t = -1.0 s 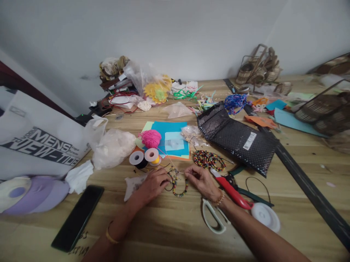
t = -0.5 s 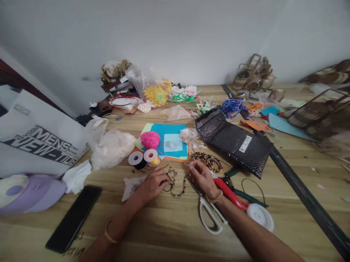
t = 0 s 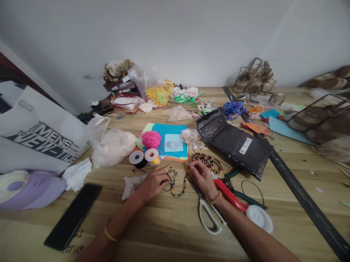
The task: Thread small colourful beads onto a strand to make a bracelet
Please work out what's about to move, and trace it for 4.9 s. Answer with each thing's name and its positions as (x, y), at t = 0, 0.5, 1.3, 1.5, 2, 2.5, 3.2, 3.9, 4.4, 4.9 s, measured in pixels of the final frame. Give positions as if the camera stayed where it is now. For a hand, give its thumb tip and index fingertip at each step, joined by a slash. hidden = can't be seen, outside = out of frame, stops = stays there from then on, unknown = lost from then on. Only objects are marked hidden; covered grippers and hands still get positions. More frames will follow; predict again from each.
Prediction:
left hand: (168, 180)/(169, 184) (168, 177)/(170, 180) (175, 175)/(175, 179) (173, 172)/(174, 175) (170, 170)/(170, 172) (171, 174)/(172, 176) (168, 174)/(170, 178) (165, 172)/(166, 174) (167, 172)/(169, 176) (177, 173)/(175, 173)

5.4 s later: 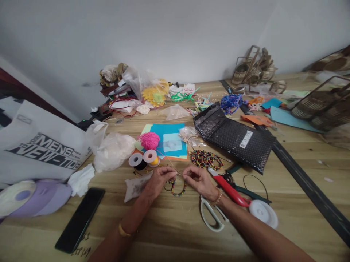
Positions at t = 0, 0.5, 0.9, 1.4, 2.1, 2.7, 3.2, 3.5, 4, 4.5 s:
colourful beaded bracelet strand: (179, 193) (179, 193) (179, 193) (179, 192) (179, 194) (180, 195) (181, 183) (178, 177) (173, 171) (173, 162)
left hand: (177, 174)/(177, 175) (178, 175)/(177, 175) (180, 177)/(178, 177) (179, 173)/(178, 176) (182, 167)/(182, 170) (177, 175)/(176, 178) (179, 170)/(178, 174) (180, 171)/(176, 174) (175, 170)/(174, 174) (171, 164)/(169, 168)
right hand: (182, 176)/(185, 179) (182, 177)/(184, 180) (181, 177)/(183, 180) (185, 171)/(184, 169) (184, 172)/(184, 173) (185, 169)/(187, 171) (183, 173)/(185, 175) (183, 177)/(182, 179) (176, 173)/(180, 174) (176, 165)/(181, 168)

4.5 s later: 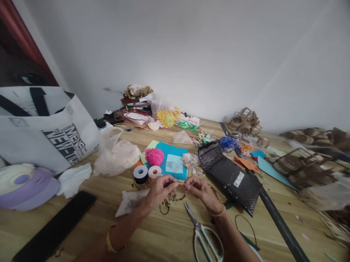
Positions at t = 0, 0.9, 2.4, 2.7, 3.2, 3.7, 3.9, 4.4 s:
colourful beaded bracelet strand: (181, 183) (182, 189) (183, 188) (182, 192) stops
left hand: (180, 185)/(176, 188) (185, 184)/(181, 189) (184, 186)/(180, 190) (186, 190)/(180, 195) (185, 192)/(180, 191) (183, 191)/(179, 194) (183, 191)/(178, 193) (182, 191)/(177, 191)

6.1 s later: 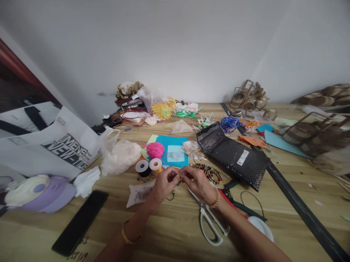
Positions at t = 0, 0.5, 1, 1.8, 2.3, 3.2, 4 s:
right hand: (180, 176)/(179, 179) (180, 173)/(182, 177) (187, 166)/(188, 170) (181, 172)/(184, 177) (178, 177)/(182, 180) (180, 173)/(182, 176) (180, 172)/(182, 177)

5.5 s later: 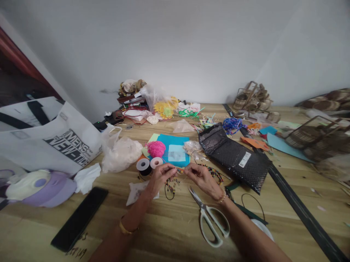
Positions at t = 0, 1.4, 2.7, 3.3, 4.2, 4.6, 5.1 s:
left hand: (178, 170)/(176, 172) (185, 180)/(185, 181) (185, 177)/(182, 181) (173, 168)/(173, 169) (179, 172)/(178, 176) (182, 174)/(181, 175) (182, 177)/(180, 176)
right hand: (184, 172)/(186, 178) (186, 169)/(188, 173) (190, 166)/(190, 171) (190, 164)/(191, 169) (186, 169)/(187, 175) (180, 175)/(182, 180) (180, 174)/(182, 179)

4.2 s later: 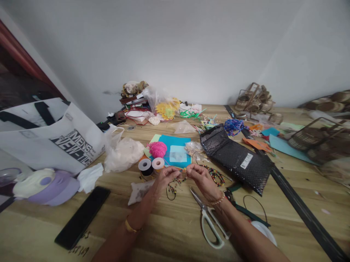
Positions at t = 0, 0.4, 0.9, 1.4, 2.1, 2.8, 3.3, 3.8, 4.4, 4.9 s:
colourful beaded bracelet strand: (183, 175) (183, 176) (182, 177) (181, 177) (184, 175) (184, 170) (183, 167) (183, 168) (184, 168) (186, 169)
left hand: (181, 172)/(180, 177) (184, 175)/(182, 176) (184, 177)/(182, 177) (182, 176)/(181, 178) (184, 175)/(184, 182) (179, 172)/(180, 174) (170, 163)/(170, 167) (171, 164)/(171, 170) (175, 170)/(176, 168) (180, 180)/(179, 177)
right hand: (187, 170)/(188, 175) (182, 175)/(183, 180) (182, 174)/(184, 180) (181, 175)/(184, 179) (186, 172)/(187, 178) (196, 163)/(196, 165) stops

